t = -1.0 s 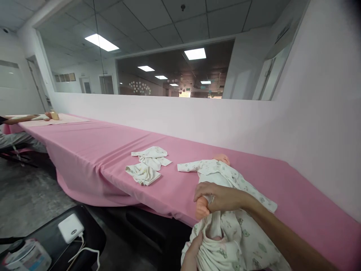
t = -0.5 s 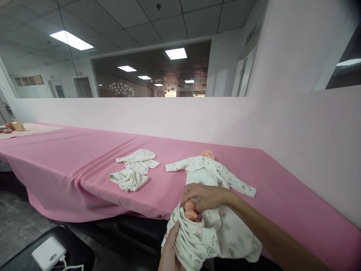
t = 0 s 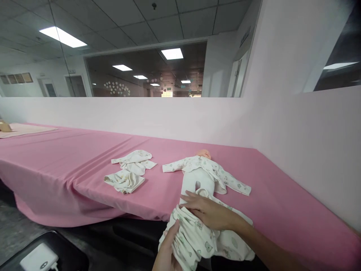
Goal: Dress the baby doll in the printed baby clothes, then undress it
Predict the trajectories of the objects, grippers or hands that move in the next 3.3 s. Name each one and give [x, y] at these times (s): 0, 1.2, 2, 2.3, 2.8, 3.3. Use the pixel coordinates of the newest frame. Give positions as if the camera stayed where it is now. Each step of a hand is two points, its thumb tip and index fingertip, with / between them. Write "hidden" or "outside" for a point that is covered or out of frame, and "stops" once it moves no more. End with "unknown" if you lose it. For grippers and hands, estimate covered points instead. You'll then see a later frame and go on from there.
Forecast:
printed baby pants: [205, 232] [204, 213] [208, 209] [208, 207] [207, 208] [218, 216]
left hand: [182, 221]/[191, 215] [186, 226]/[191, 216] [185, 228]/[184, 213] [184, 221]/[176, 202] [176, 204]/[172, 200] [213, 206]/[208, 206]
right hand: [189, 211]/[180, 216] [194, 209]/[186, 204] [194, 215]/[182, 192] [197, 207]/[187, 187] [218, 224]/[213, 201] [247, 225]/[238, 222]

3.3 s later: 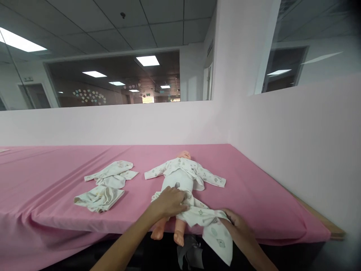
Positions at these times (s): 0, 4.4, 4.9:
printed baby pants: [195, 215] [187, 200] [187, 208]
right hand: [219, 216]/[213, 216] [220, 194]/[211, 189] [193, 218]/[184, 201]

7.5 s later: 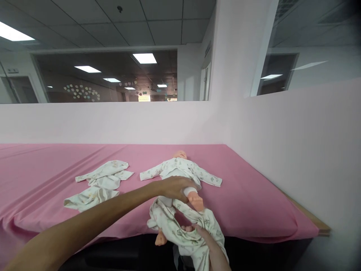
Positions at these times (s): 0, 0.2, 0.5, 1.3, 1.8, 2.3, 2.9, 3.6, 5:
printed baby pants: [189, 229] [189, 229] [192, 231] [184, 215] [182, 213] [184, 212] [184, 210] [182, 218] [178, 200]
left hand: [191, 203]/[197, 196] [188, 208]/[197, 201] [189, 212]/[199, 205] [203, 257]/[203, 223] [189, 229]/[192, 234] [183, 214]/[189, 210] [190, 209]/[188, 213] [172, 217]/[174, 206] [165, 173]/[159, 181]
right hand: [195, 222]/[191, 226] [202, 217]/[197, 216] [203, 222]/[200, 220] [201, 211]/[192, 211] [195, 209]/[186, 212] [204, 231]/[192, 225] [204, 213]/[198, 224] [214, 211]/[211, 211] [192, 178]/[192, 180]

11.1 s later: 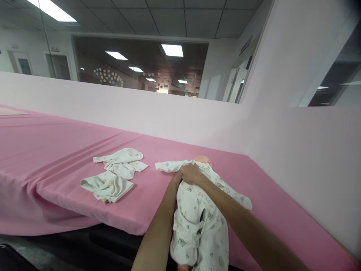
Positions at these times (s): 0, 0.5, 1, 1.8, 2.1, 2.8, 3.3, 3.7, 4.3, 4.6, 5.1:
printed baby shirt: [203, 169] [203, 169] [203, 169] [203, 169] [204, 168] [206, 172] [206, 175] [203, 175] [203, 176] stops
right hand: [181, 177]/[184, 176] [196, 168]/[196, 172] [221, 193]/[220, 197] [220, 186]/[219, 192] [224, 184]/[225, 184] [226, 188]/[225, 182] [225, 193]/[223, 194] [223, 198]/[223, 202] [226, 206]/[228, 212] [225, 201]/[228, 208] [223, 200]/[224, 211]

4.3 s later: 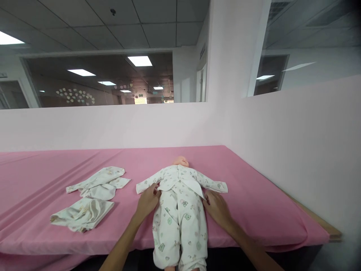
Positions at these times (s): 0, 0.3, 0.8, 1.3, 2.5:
left hand: [158, 191]/[159, 193] [158, 189]/[159, 190] [158, 191]/[157, 195] [156, 197]/[155, 201] [153, 197]/[151, 204]
right hand: [205, 198]/[208, 203] [204, 193]/[208, 199] [202, 193]/[205, 203] [205, 197]/[210, 205] [158, 203]/[157, 200]

